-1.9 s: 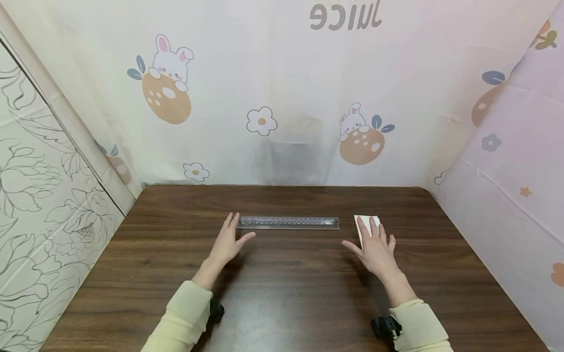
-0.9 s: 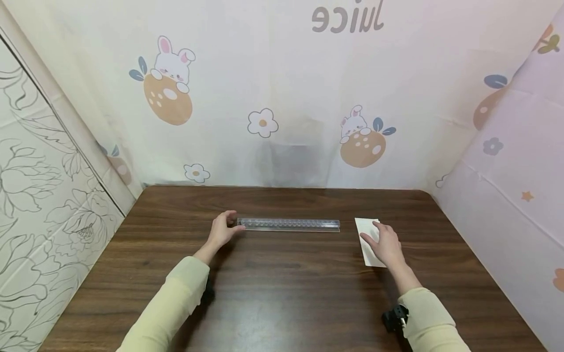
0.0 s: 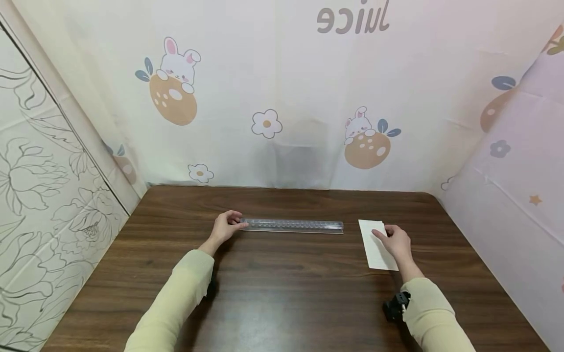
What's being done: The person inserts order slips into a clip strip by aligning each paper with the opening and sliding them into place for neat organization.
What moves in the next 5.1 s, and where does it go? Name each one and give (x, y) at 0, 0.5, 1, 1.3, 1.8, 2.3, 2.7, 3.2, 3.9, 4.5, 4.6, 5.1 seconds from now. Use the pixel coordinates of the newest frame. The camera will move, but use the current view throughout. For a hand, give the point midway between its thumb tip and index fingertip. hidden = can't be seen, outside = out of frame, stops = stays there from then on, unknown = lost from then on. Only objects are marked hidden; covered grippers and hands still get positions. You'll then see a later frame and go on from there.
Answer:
white paper order slip: (377, 243) (378, 244) (378, 244) (378, 244) (379, 246) (378, 250) (377, 252) (369, 248) (359, 249) (354, 247) (352, 247) (348, 245)
right hand: (391, 231) (390, 236) (391, 239) (392, 239) (395, 239) (397, 238) (396, 236) (390, 236) (378, 239) (372, 238) (371, 238) (366, 237)

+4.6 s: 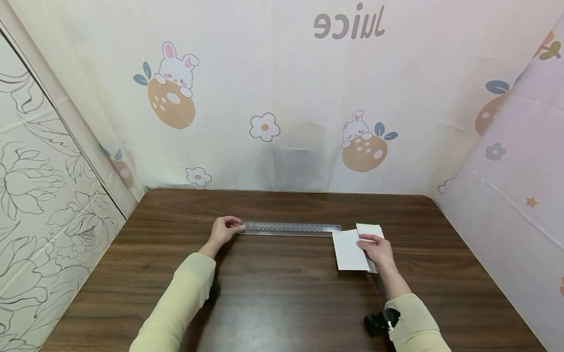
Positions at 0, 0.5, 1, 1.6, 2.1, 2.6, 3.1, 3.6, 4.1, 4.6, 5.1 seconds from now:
white paper order slip: (350, 249) (346, 248) (343, 249) (341, 249) (339, 248) (337, 248) (334, 248) (333, 247) (330, 247) stops
right hand: (369, 241) (364, 239) (362, 238) (358, 239) (356, 240) (354, 240) (352, 239) (350, 239) (348, 239) stops

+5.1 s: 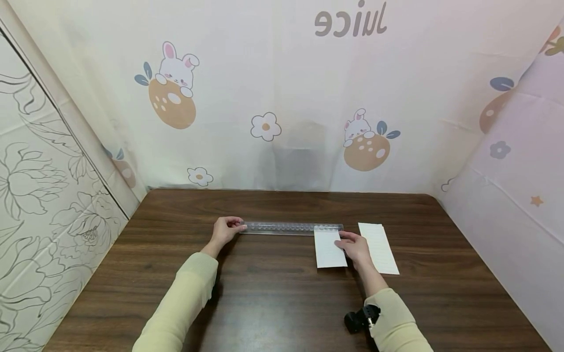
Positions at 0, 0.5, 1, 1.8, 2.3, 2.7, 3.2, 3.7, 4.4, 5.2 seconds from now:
white paper order slip: (330, 246) (327, 247) (327, 247) (324, 246) (322, 247) (320, 246) (319, 245) (316, 246) (313, 245) (311, 245)
right hand: (347, 239) (345, 238) (345, 239) (341, 238) (340, 238) (338, 239) (336, 238) (333, 239) (330, 239) (327, 239)

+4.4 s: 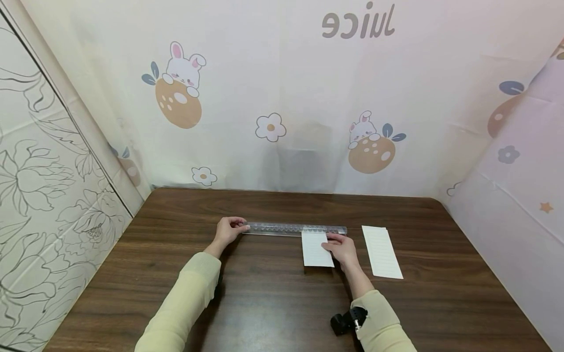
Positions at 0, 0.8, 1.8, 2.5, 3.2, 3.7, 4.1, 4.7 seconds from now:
white paper order slip: (316, 247) (314, 247) (307, 247) (304, 247) (301, 246) (299, 246) (295, 245) (291, 245)
right hand: (334, 241) (331, 241) (325, 241) (320, 241) (318, 241) (315, 241) (313, 241) (308, 241)

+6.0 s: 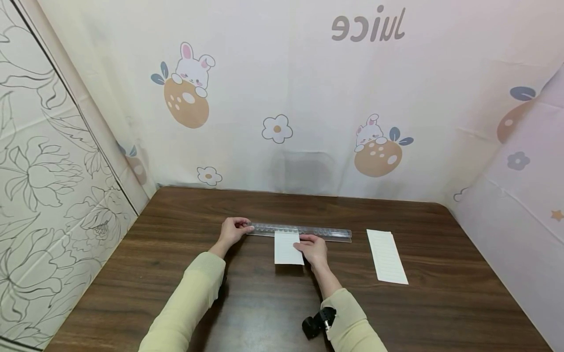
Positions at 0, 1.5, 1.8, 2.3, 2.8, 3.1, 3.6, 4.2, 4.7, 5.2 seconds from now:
white paper order slip: (288, 246) (281, 246) (279, 246) (277, 245) (275, 244) (275, 244) (272, 245) (270, 245) (267, 246) (264, 246)
right hand: (305, 242) (299, 241) (297, 241) (295, 241) (294, 241) (292, 241) (290, 241) (288, 240) (285, 240) (282, 240)

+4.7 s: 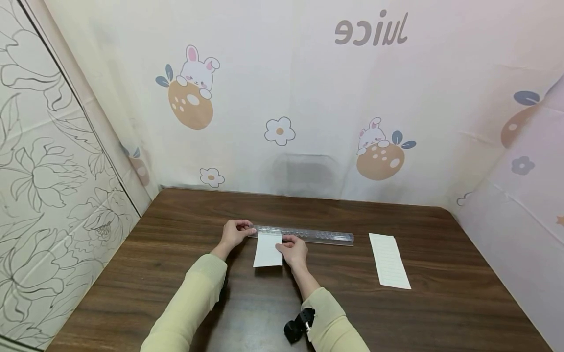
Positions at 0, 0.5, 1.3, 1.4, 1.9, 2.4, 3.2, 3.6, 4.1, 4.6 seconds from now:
right hand: (287, 243) (284, 242) (282, 242) (281, 242) (280, 242) (280, 242) (281, 244) (289, 248) (307, 251) (329, 258)

